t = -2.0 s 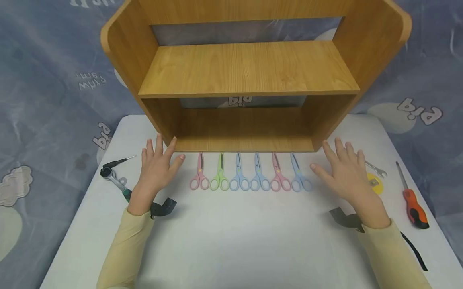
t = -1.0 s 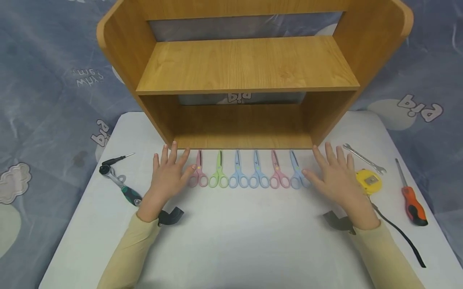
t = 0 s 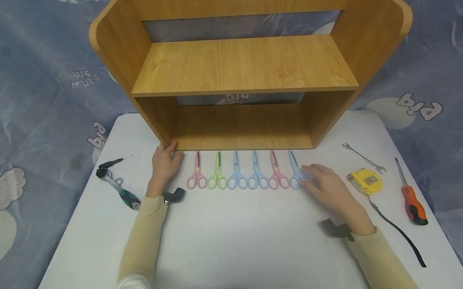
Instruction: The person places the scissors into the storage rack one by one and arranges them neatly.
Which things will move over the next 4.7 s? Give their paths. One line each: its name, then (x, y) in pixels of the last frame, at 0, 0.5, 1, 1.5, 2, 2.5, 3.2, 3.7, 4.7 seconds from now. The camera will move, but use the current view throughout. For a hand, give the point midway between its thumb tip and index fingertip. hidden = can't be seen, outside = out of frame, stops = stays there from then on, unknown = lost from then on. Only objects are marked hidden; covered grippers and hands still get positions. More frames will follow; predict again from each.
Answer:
light blue craft scissors: (297, 173) (296, 172) (296, 173) (299, 174) (307, 184) (304, 184) (258, 158) (211, 113) (181, 72)
right hand: (308, 175) (310, 178) (310, 177) (314, 176) (312, 183) (307, 185) (267, 167) (219, 131) (180, 81)

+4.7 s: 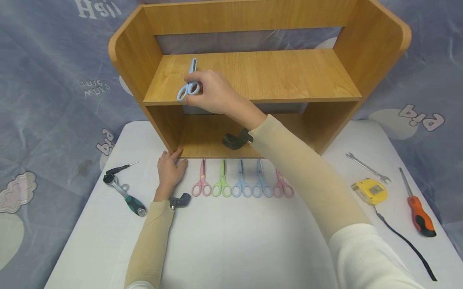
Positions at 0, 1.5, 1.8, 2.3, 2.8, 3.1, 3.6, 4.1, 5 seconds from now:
right hand: (189, 89) (193, 89) (193, 88) (194, 87) (212, 115) (250, 155) (291, 185) (292, 191) (295, 196)

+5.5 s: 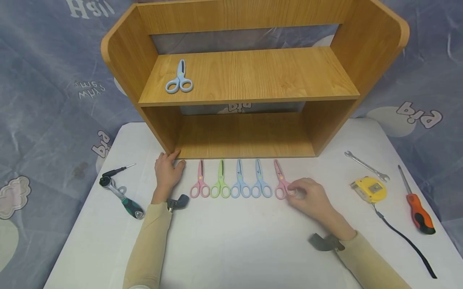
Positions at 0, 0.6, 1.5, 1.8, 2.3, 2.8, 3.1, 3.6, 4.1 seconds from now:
pink craft scissors: (281, 181) (281, 180) (282, 180) (282, 180) (282, 169) (265, 124) (234, 89) (213, 81) (208, 79)
right hand: (295, 193) (293, 197) (294, 194) (295, 192) (300, 179) (283, 135) (251, 98) (224, 89) (218, 90)

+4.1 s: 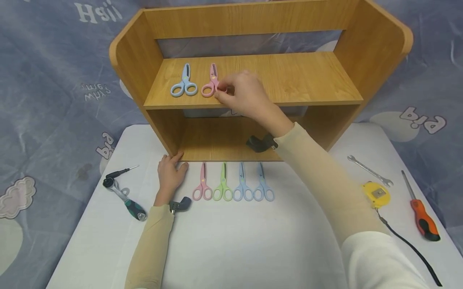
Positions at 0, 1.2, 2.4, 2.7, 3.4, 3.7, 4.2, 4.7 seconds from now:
right hand: (223, 93) (222, 91) (223, 92) (223, 90) (223, 89) (224, 91) (256, 137) (279, 182)

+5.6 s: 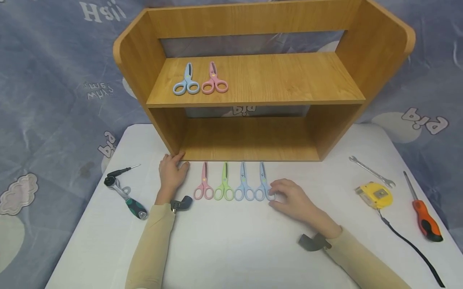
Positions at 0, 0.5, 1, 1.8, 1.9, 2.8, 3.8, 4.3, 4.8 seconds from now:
right hand: (276, 200) (277, 201) (278, 201) (277, 197) (276, 197) (275, 197) (276, 195) (278, 191) (278, 188)

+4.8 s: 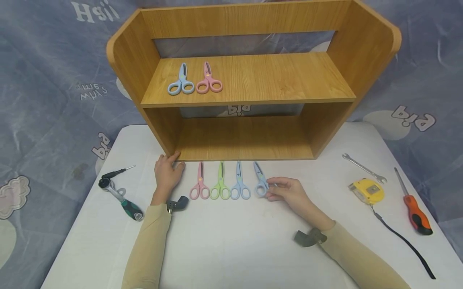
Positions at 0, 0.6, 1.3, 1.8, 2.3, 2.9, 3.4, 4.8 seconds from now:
light blue craft scissors: (262, 181) (263, 167) (251, 86) (240, 77) (236, 78) stops
right hand: (274, 186) (276, 180) (262, 99) (247, 78) (242, 84) (240, 85) (239, 86) (256, 93)

